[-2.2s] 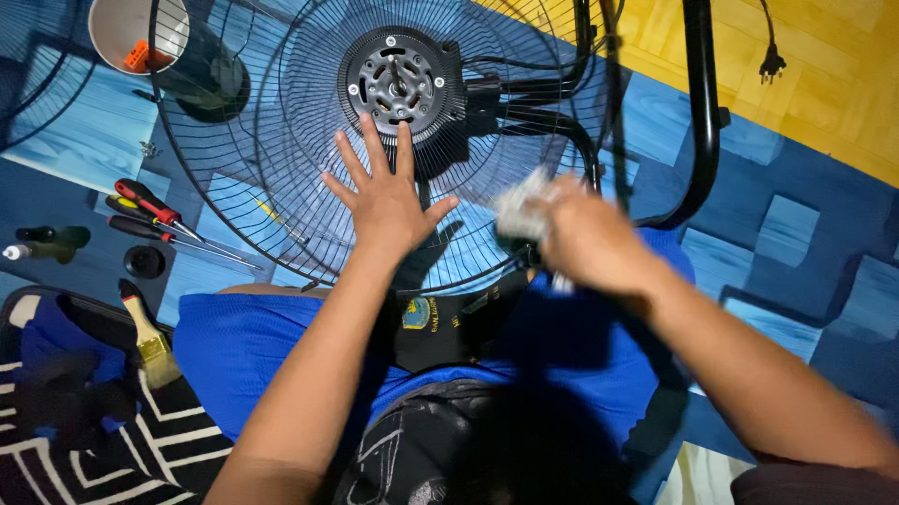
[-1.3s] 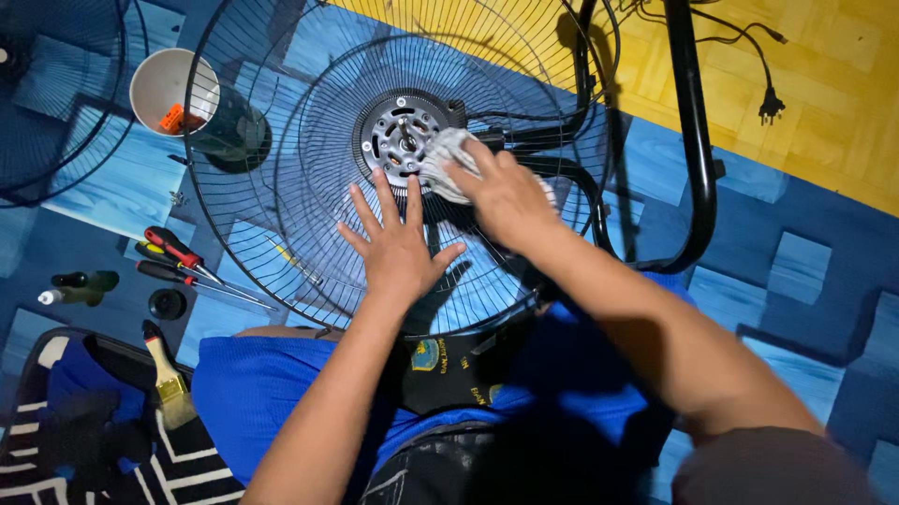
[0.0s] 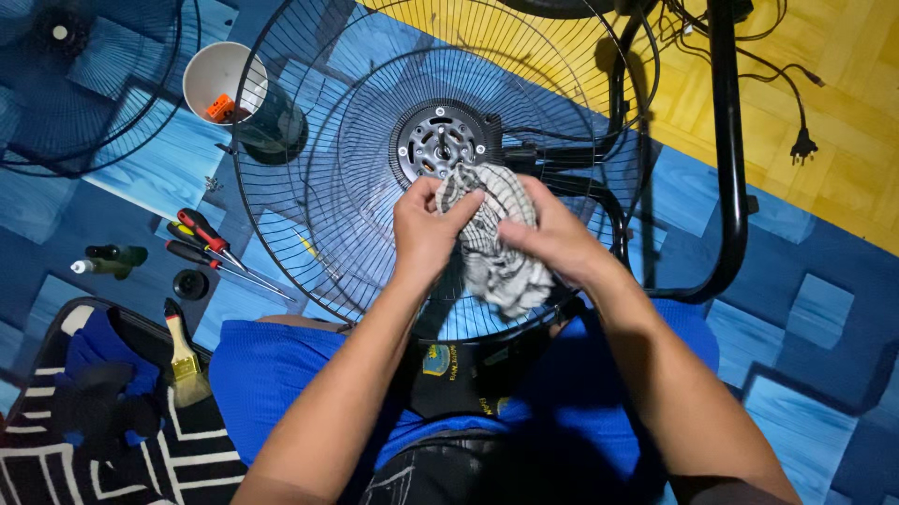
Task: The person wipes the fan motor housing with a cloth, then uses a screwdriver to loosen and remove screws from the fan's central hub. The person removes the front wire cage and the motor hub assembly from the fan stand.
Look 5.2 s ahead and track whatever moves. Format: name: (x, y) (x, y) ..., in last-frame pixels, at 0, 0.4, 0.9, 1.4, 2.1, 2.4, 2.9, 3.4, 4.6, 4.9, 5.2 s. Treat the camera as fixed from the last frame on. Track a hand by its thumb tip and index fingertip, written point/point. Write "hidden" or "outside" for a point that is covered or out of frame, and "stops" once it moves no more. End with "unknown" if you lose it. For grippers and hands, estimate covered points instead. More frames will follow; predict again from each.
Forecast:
white checked cloth: (496, 236) (503, 232) (497, 240) (488, 257) (572, 163) (517, 185) (501, 167) (583, 138) (609, 81) (515, 117) (587, 78)
left hand: (479, 194)/(463, 194) (472, 203)/(452, 170) (460, 189)/(444, 171) (474, 197)/(476, 186) (495, 229)/(483, 186) (496, 254)/(478, 187) (494, 256)/(480, 193) (497, 257)/(485, 190) stops
right hand: (497, 225)/(495, 184) (514, 207)/(496, 199) (517, 203)/(493, 208) (474, 288)/(484, 188) (555, 180)/(598, 136) (527, 221)/(512, 190) (525, 187)/(510, 158) (596, 168)/(591, 131) (621, 114)/(615, 89) (524, 142)/(529, 106) (586, 113)/(572, 85)

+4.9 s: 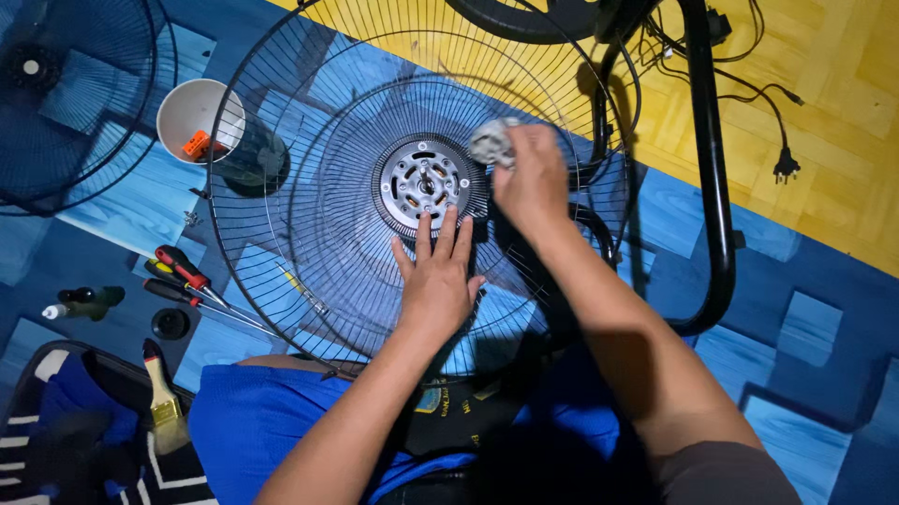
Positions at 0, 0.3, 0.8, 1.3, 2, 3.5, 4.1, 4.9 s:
white checked cloth: (493, 143) (562, 104) (444, 156) (549, 74) (515, 79) (447, 109) (472, 8) outside
left hand: (482, 286)/(467, 220) (483, 285)/(467, 221) (445, 233)/(369, 165) (461, 247)/(378, 157) (463, 248)/(381, 161) (464, 251)/(382, 164) (469, 247)/(385, 164) (471, 245)/(385, 161)
right hand: (503, 167)/(506, 133) (562, 138)/(548, 111) (462, 186)/(447, 151) (559, 98)/(552, 82) (521, 99)/(516, 78) (457, 133)/(453, 101) (490, 48)/(472, 19) (446, 31)/outside

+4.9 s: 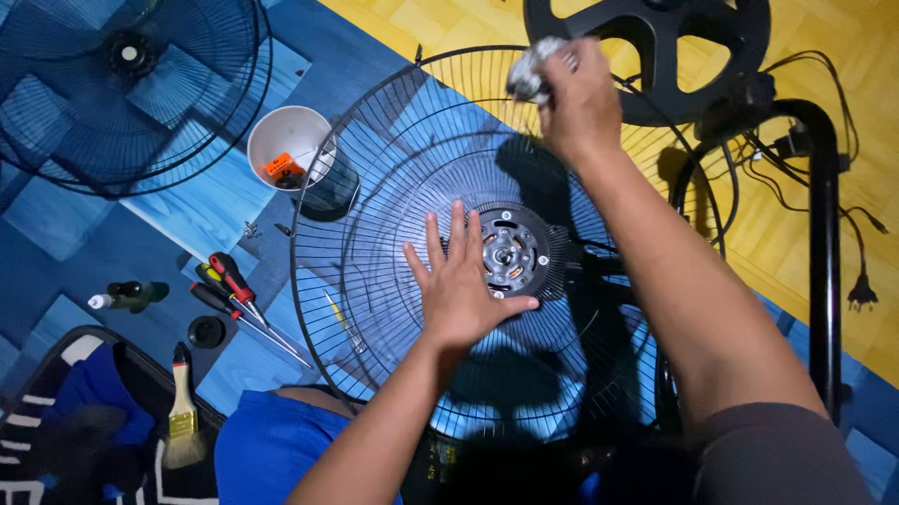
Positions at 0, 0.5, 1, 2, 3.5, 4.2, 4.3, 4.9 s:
white checked cloth: (535, 72) (467, 56) (400, 103) (371, 204) (509, 419) (715, 322) (675, 343) (706, 248)
left hand: (537, 311)/(466, 213) (533, 307)/(465, 211) (530, 306)/(463, 211) (332, 273)/(331, 244) (351, 285)/(343, 260) (421, 315)/(375, 290) (512, 389)/(504, 328) (571, 413)/(590, 377)
right hand: (547, 106)/(537, 73) (486, 94)/(475, 59) (427, 129)/(406, 99) (376, 207)/(375, 174) (536, 436)/(491, 411) (719, 352)/(732, 310) (685, 372)/(693, 330) (705, 275)/(729, 241)

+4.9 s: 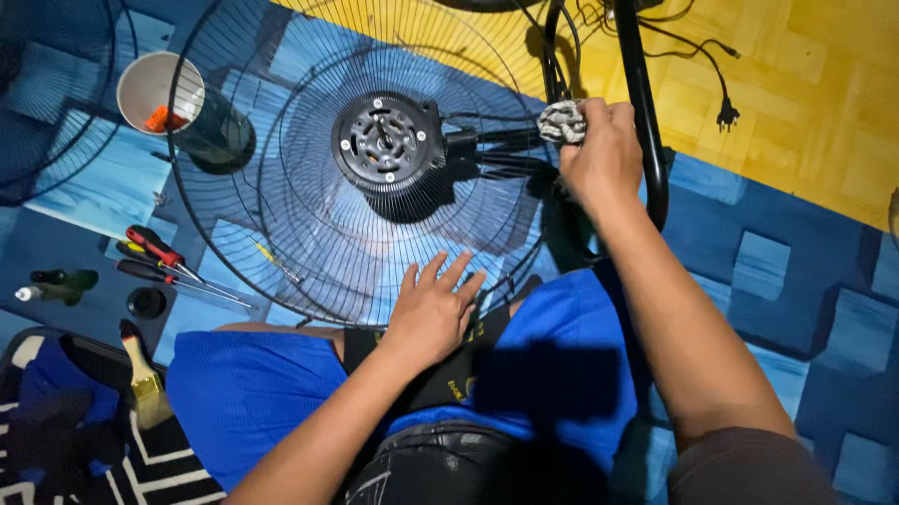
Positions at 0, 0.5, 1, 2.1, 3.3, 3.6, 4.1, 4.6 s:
white checked cloth: (562, 123) (536, 41) outside (251, 75) (215, 168) (308, 289) (334, 301) (388, 298)
left hand: (472, 310)/(483, 273) (440, 229)/(425, 180) (425, 245)/(416, 192) (389, 237)/(354, 184) (206, 208)/(234, 185) (206, 210)/(228, 185) (199, 208)/(224, 184) (196, 211)/(220, 186)
right hand: (568, 150)/(578, 110) (545, 60)/(551, 24) outside (273, 81)/(259, 50) (256, 180)/(213, 150) (340, 294)/(305, 281) (353, 311)/(331, 285) (414, 310)/(384, 286)

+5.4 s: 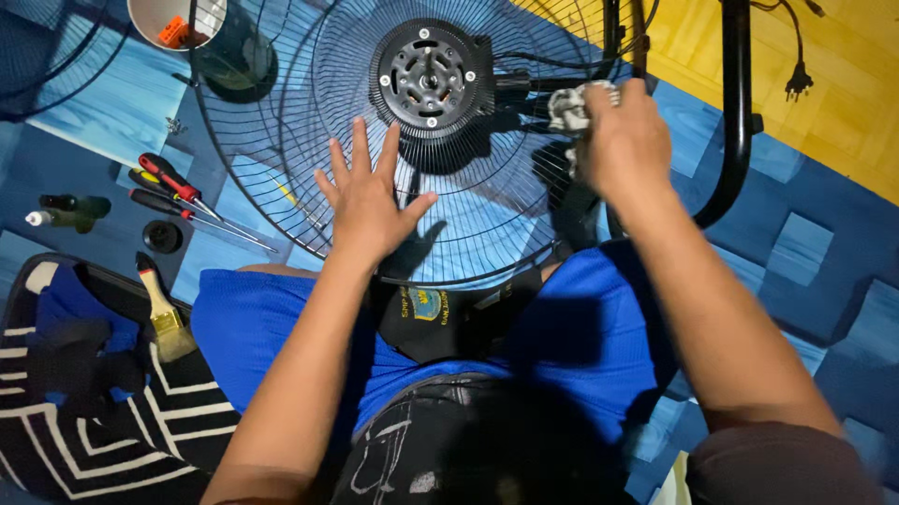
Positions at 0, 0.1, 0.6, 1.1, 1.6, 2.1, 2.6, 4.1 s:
white checked cloth: (576, 109) (535, 134) (551, 104) (495, 80) (454, 119) (525, 33) (509, 8) (159, 207)
left hand: (435, 200)/(392, 123) (441, 207)/(397, 126) (442, 210)/(395, 125) (443, 207)/(392, 125) (441, 205)/(393, 120) (448, 186)/(381, 118) (454, 160)/(384, 101) (164, 209)/(138, 216)
right hand: (578, 152)/(577, 106) (551, 157)/(540, 124) (556, 138)/(554, 101) (508, 118)/(506, 71) (471, 151)/(448, 109) (534, 76)/(532, 22) (530, 48)/outside (216, 145)/(214, 130)

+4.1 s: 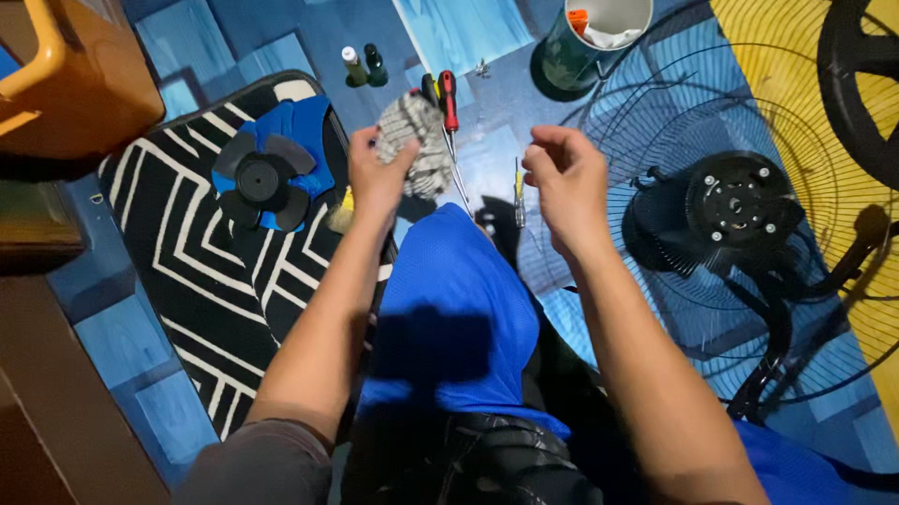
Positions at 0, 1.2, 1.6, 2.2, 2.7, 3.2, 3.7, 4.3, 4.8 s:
white checked cloth: (416, 143) hidden (406, 187) stops
small yellow and clear screwdriver: (520, 194) (541, 120) (754, 289) (742, 264) (745, 264) (751, 261) (756, 263) (760, 260) (763, 252)
left hand: (418, 147)/(386, 132) (460, 155)/(458, 142) (653, 276)/(663, 245) (648, 297)/(688, 250) stops
right hand: (532, 154)/(533, 140) (530, 159)/(534, 144) (760, 292)/(765, 283) (762, 264)/(765, 259) (764, 264)/(771, 260) (764, 259)/(775, 259) (763, 258)/(776, 257) (762, 254)/(777, 252) (743, 250)/(775, 243)

